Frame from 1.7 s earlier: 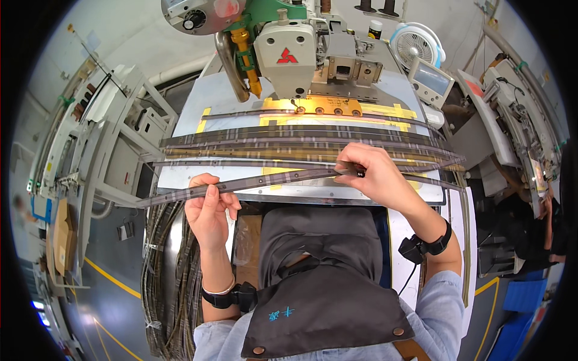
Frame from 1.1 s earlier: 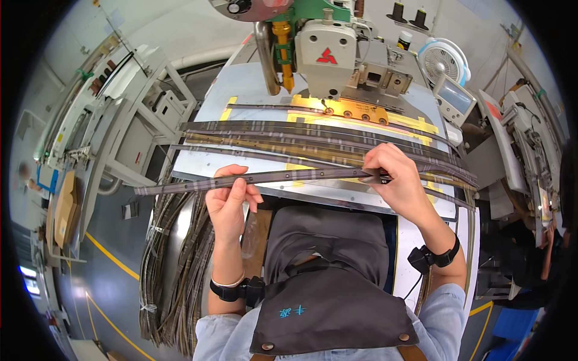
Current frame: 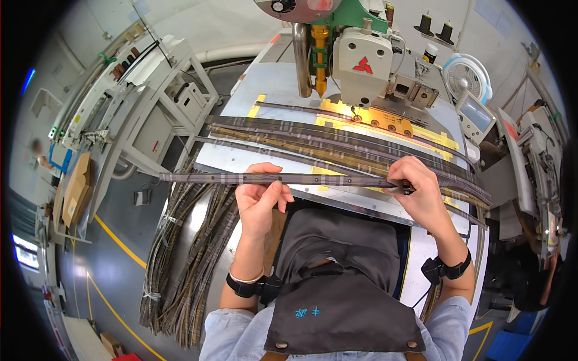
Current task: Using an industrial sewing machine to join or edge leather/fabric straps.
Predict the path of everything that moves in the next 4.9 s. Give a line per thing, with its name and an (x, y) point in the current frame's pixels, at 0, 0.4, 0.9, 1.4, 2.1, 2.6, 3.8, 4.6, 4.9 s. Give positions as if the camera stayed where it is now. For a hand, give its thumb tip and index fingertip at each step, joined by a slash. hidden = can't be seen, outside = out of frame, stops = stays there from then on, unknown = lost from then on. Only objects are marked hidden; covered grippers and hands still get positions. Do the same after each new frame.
purple-gray plaid strap: (332, 180) (339, 180) (329, 179) (315, 176) (237, 226) hidden hidden hidden hidden
small black thread snips: (399, 188) (399, 188) (399, 188) (396, 187) (394, 167) (391, 168) (363, 122) stops
left hand: (278, 180)/(276, 167) (274, 183)/(273, 169) (278, 180)/(276, 166) (289, 180)/(288, 166) (81, 222)/(97, 217) unknown
right hand: (389, 189)/(397, 182) (390, 191)/(398, 180) (388, 192)/(397, 180) (386, 193)/(397, 181) (388, 171)/(386, 155) (385, 175)/(384, 151) (360, 127)/(366, 125) (362, 126)/(368, 126) (359, 128)/(364, 128)

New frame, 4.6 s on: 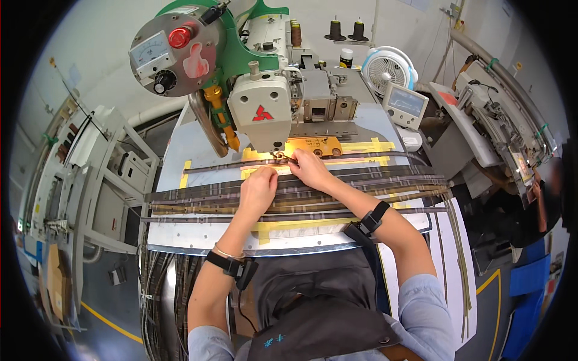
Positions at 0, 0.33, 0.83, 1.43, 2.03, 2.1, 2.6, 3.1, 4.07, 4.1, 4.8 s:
left hand: (274, 176)/(273, 174) (281, 170)/(279, 165) (276, 169)/(274, 168) (270, 168)/(267, 168) (245, 196)/(242, 180) (246, 203)/(243, 182) (244, 205)/(237, 182) (249, 210)/(243, 184) (257, 200)/(244, 181) (258, 200)/(245, 180) (244, 204)/(230, 185)
right hand: (289, 163)/(296, 160) (287, 166)/(293, 163) (339, 183)/(339, 172) (339, 183)/(342, 173) (337, 183)/(340, 172) (337, 183)/(340, 172) (358, 181)/(360, 172) (369, 178)/(376, 166) (371, 190)/(371, 170) (372, 190)/(372, 170) (376, 188)/(373, 170)

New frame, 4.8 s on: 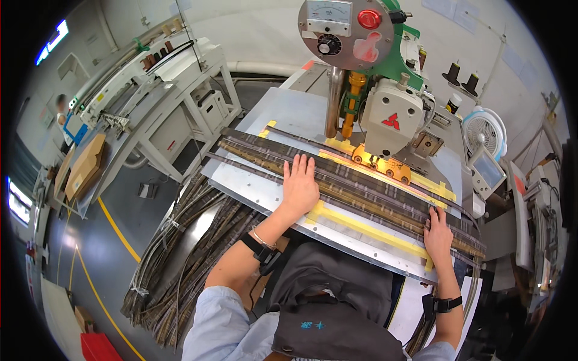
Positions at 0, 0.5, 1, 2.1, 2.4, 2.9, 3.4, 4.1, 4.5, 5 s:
small black thread snips: hidden hidden hidden hidden hidden (346, 167) hidden hidden hidden (384, 190)
left hand: (313, 181)/(309, 158) (308, 178)/(304, 154) (305, 174)/(309, 153) (298, 165)/(300, 146) (298, 170)/(300, 147) (305, 172)/(302, 148) (306, 171)/(303, 148) (305, 169)/(304, 148) (312, 176)/(309, 150) (312, 175)/(309, 150)
right hand: (428, 226)/(433, 209) (424, 227)/(431, 209) (410, 217)/(416, 208) (403, 209)/(408, 202) (401, 209)/(406, 197) (345, 174)/(348, 165) (343, 159)/(345, 151) (385, 197)/(391, 183) stops

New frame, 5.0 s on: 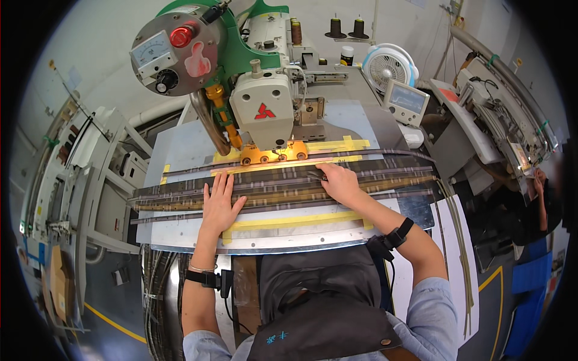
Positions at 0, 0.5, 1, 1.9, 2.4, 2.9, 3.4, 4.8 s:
purple-gray plaid strap: (275, 162) (275, 162) (275, 162) (314, 167) (328, 200) (310, 232) (314, 233) (315, 233)
small black thread snips: (318, 177) (317, 167) (327, 164) hidden hidden (319, 217) (362, 169) (399, 159)
left hand: (243, 198)/(229, 176) (278, 205)/(261, 180) (287, 206)/(270, 182) (286, 206)/(269, 182) (313, 203)/(313, 203) (285, 229)/(287, 233) (275, 237)/(279, 251) (221, 187)/(203, 176)
right hand: (321, 180)/(319, 166) (317, 171)/(320, 166) (326, 171)/(329, 163) (361, 153)/(363, 148) (374, 209)/(373, 198) (320, 223)/(309, 220) (358, 177)/(360, 167) (399, 162)/(393, 154)

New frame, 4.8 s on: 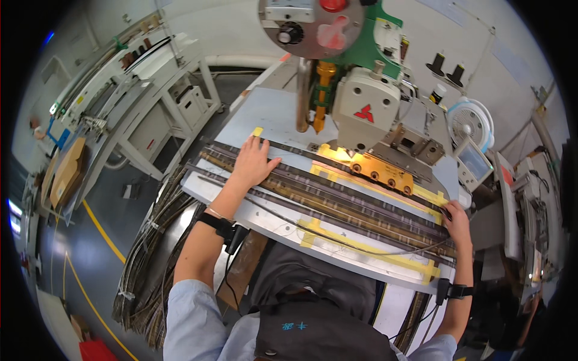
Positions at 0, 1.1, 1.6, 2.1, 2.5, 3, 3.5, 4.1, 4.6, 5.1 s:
purple-gray plaid strap: (336, 243) (336, 243) (336, 243) (336, 243) (336, 233) (350, 240) (349, 225) (337, 210) (332, 203) (337, 210)
dark gray plaid strap: (368, 183) (379, 187) (381, 190) (379, 188) (382, 199) stops
small black thread snips: (446, 214) hidden hidden hidden hidden hidden (425, 276) (421, 267) stops
left hand: (278, 159)/(265, 140) (335, 194)/(339, 169) (333, 189)/(338, 170) (321, 214)/(329, 187) (336, 261)/(330, 261) (348, 250)/(358, 255) (279, 217)/(306, 220) (272, 211)/(291, 212) (288, 212)/(298, 208) (265, 222)/(273, 210)
right hand: (444, 217)/(443, 207) (379, 211)/(377, 188) (422, 224)/(422, 207) (453, 213)/(451, 207) (384, 248)/(383, 242) (402, 274)/(400, 271) (412, 282)/(412, 274) (408, 272)/(409, 269) (408, 268)/(404, 262) (404, 269)/(405, 255)

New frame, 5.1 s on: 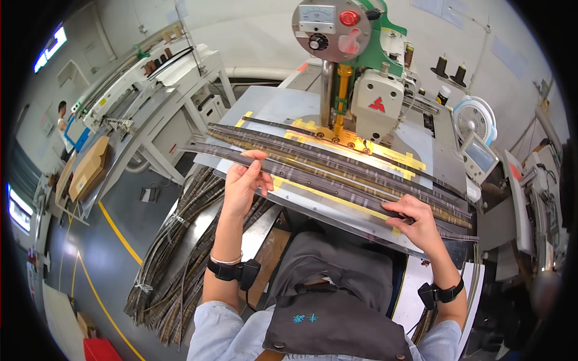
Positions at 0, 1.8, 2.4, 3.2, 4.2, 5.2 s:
purple-gray plaid strap: (334, 190) (329, 200) (324, 205) (308, 210) (315, 212) (316, 216)
small black thread snips: (401, 217) (405, 221) (399, 218) (306, 191) (320, 196) (319, 198)
left hand: (256, 161)/(264, 155) (283, 179)/(293, 184) (295, 187)/(308, 201) (284, 184)/(299, 203) (292, 186)/(309, 208) (298, 189)/(312, 215)
right hand: (389, 223)/(386, 205) (400, 226)/(393, 210) (387, 228)/(388, 199) (315, 199)/(313, 183) (327, 203)/(325, 185) (329, 205)/(325, 189)

